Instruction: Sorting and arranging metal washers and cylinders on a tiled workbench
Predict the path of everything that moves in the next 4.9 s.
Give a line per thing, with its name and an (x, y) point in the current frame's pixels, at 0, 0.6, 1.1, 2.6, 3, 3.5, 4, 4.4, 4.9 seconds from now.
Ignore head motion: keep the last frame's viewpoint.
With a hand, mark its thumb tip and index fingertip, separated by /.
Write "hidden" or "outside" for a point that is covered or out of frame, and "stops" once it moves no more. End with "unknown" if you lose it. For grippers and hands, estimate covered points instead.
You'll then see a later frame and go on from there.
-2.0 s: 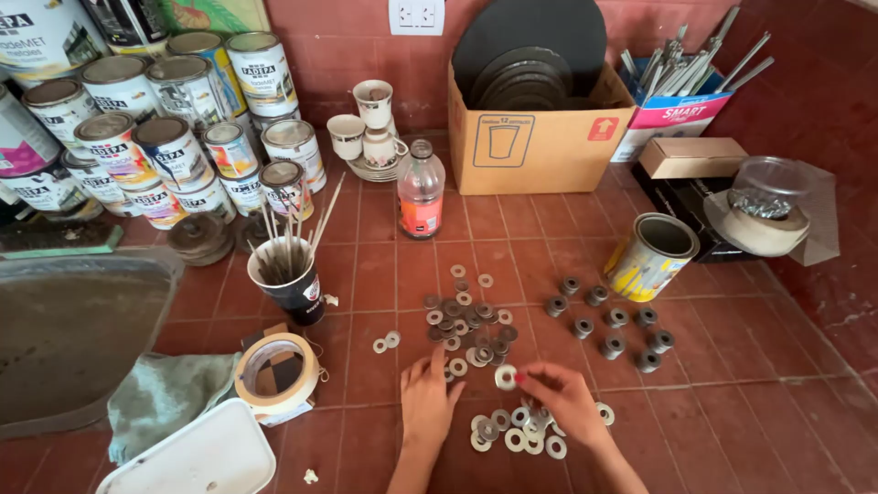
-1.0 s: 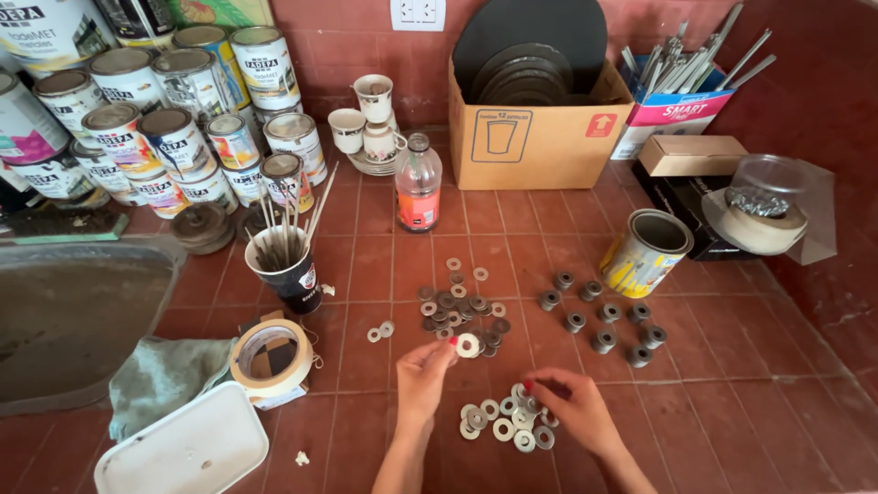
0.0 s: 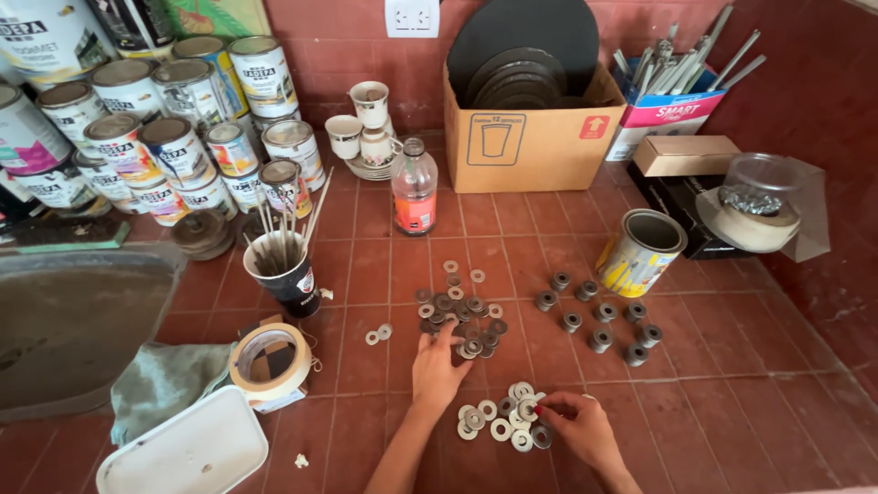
large silver washer: hidden (443, 351) (491, 365) (543, 425) (546, 428) hidden hidden hidden hidden
stack of dark gray washers: hidden hidden hidden (459, 346) (452, 333) (444, 343) (444, 334) (466, 329) (471, 331)
left hand: (470, 363)/(456, 320) (452, 359)/(437, 323) (496, 381)/(470, 331) (469, 356)/(456, 324) (448, 333)/(450, 319) (435, 344)/(445, 330) (434, 333)/(447, 319) (458, 327)/(466, 313) (467, 333)/(468, 312)
right hand: (537, 410)/(536, 407) (532, 413)/(538, 415) (522, 378)/(508, 373) (553, 423)/(552, 417) (563, 406)/(558, 394) (481, 346)/(486, 321) (489, 334)/(488, 310) (474, 350)/(491, 293) (477, 348)/(471, 312)

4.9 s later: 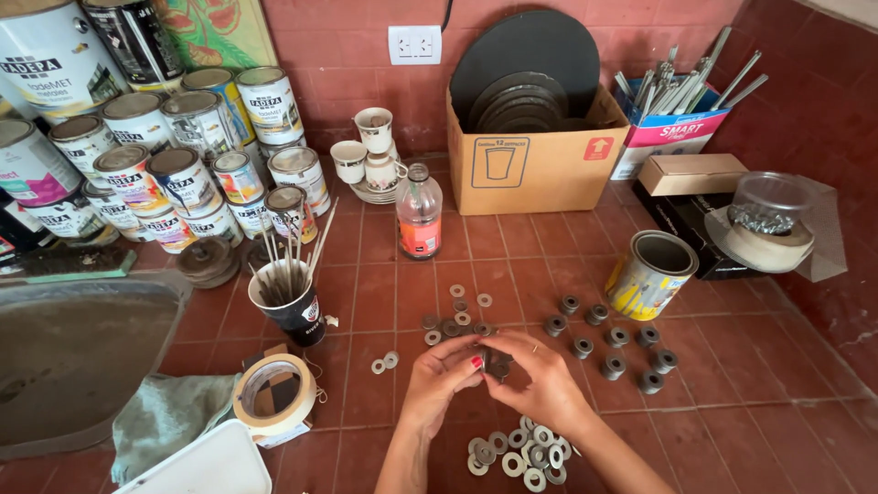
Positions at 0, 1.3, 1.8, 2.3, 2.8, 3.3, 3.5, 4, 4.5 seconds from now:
stack of dark gray washers: (483, 358) (474, 353) (475, 351) (485, 358) (469, 349) (466, 353) (467, 354) (467, 353) (481, 359)
right hand: (490, 377)/(483, 340) (515, 363)/(509, 347) (501, 364)/(508, 315) (484, 381)/(490, 326) (502, 359)/(497, 321) (498, 379)/(497, 362) (498, 380)/(494, 363) (506, 364)/(505, 333) (489, 380)/(489, 338)

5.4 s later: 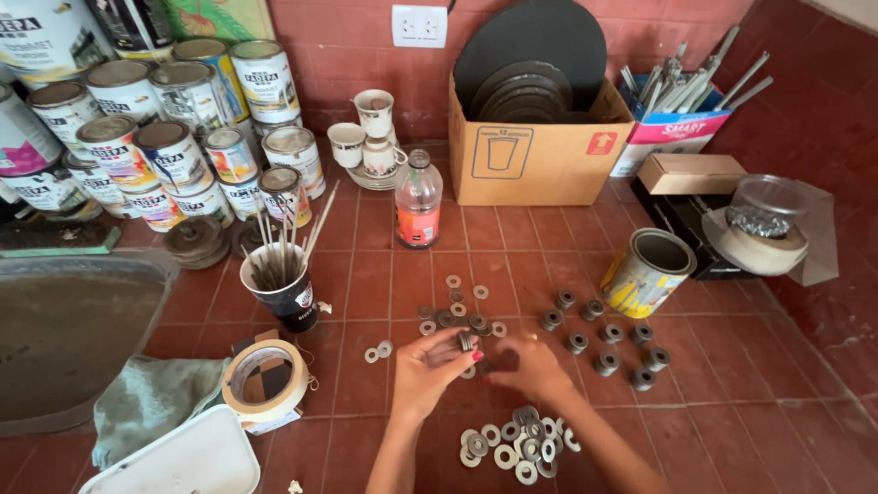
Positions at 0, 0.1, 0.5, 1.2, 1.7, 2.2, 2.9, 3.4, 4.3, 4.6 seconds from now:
stack of dark gray washers: (466, 342) (468, 341) (472, 343) (477, 347) (488, 356) (484, 353) (449, 341) (455, 346) (465, 347) (465, 349)
left hand: (479, 357)/(469, 329) (479, 357)/(470, 330) (483, 361)/(474, 332) (489, 365)/(482, 336) (496, 372)/(491, 345) (497, 373)/(499, 358) (465, 356)/(462, 334) (470, 360)/(469, 336) (477, 364)/(477, 339) (480, 366)/(480, 349)
right hand: (488, 381)/(493, 356) (486, 385)/(494, 362) (485, 381)/(490, 358) (497, 370)/(500, 317) (481, 371)/(472, 338) (484, 372)/(476, 328) (470, 337)/(466, 317) (476, 340)/(460, 324) (475, 359)/(490, 289) (472, 364)/(489, 294)

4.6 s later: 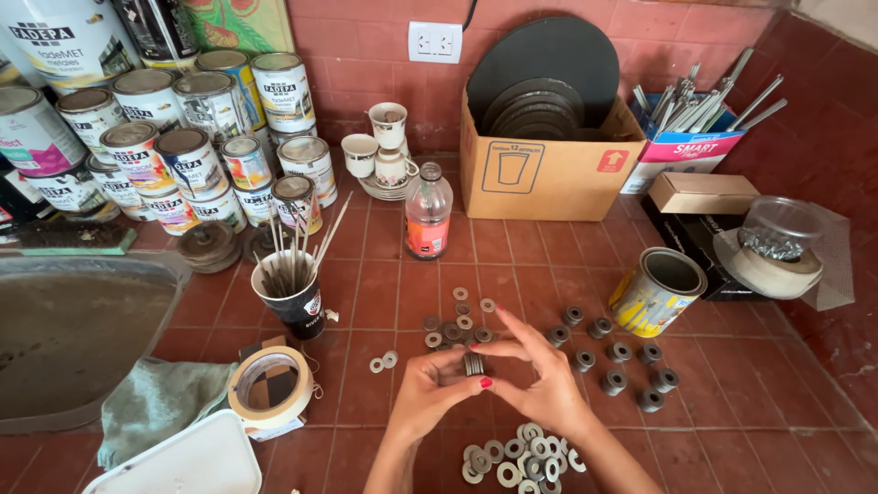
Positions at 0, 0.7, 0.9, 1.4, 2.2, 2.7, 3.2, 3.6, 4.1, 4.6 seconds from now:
stack of dark gray washers: (473, 364) (455, 369) (453, 371) (457, 370) (461, 363) (477, 347) (449, 329) (425, 348) stops
left hand: (488, 381)/(488, 364) (472, 386)/(465, 354) (471, 387)/(466, 357) (474, 389)/(468, 358) (474, 380)/(471, 350) (486, 365)/(493, 338) (467, 346)/(459, 318) (439, 365)/(436, 337) stops
right hand: (480, 379)/(500, 309) (476, 359)/(469, 336) (470, 359)/(465, 345) (471, 362)/(473, 344) (475, 383)/(486, 314) (474, 374)/(464, 334) (465, 347)/(460, 297) (451, 341)/(448, 314) (460, 336)/(450, 323) (457, 337)/(444, 316)

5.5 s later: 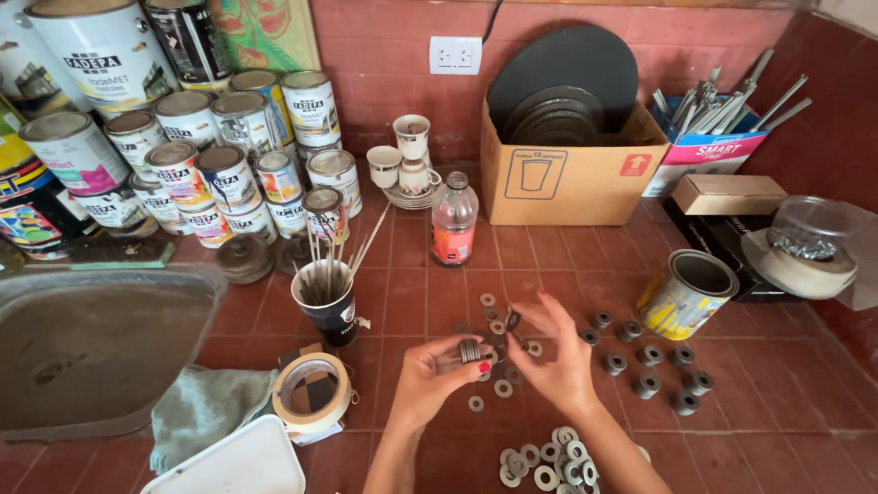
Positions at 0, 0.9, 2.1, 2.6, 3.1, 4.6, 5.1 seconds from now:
stack of dark gray washers: (471, 351) (485, 367) (436, 357) (458, 355) (479, 360) (471, 367) (460, 369)
left hand: (486, 368)/(485, 341) (496, 386)/(498, 362) (453, 373)/(449, 344) (474, 369)/(474, 344) (489, 374)/(493, 347) (487, 383)/(481, 355) (477, 385)/(471, 358)
right hand: (508, 339)/(542, 293) (485, 392)/(475, 348) (460, 331)/(465, 318) (492, 347)/(488, 341) (502, 366)/(494, 347) (532, 326)/(518, 316) (478, 341)/(482, 339)

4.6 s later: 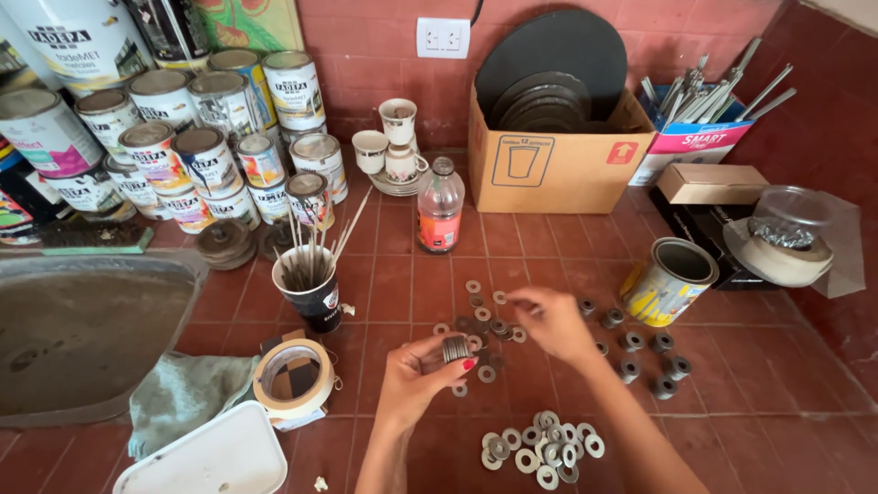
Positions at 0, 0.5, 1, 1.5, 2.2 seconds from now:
stack of dark gray washers: (457, 349) (445, 351) (435, 344) (466, 352) (474, 369)
left hand: (472, 364)/(467, 337) (462, 366)/(457, 340) (449, 354)/(445, 327) (465, 360)/(476, 349) (449, 339)/(487, 346)
right hand: (518, 309)/(504, 299) (465, 325)/(469, 323) (476, 329)/(474, 307) (480, 351)/(470, 322) (483, 379)/(466, 362)

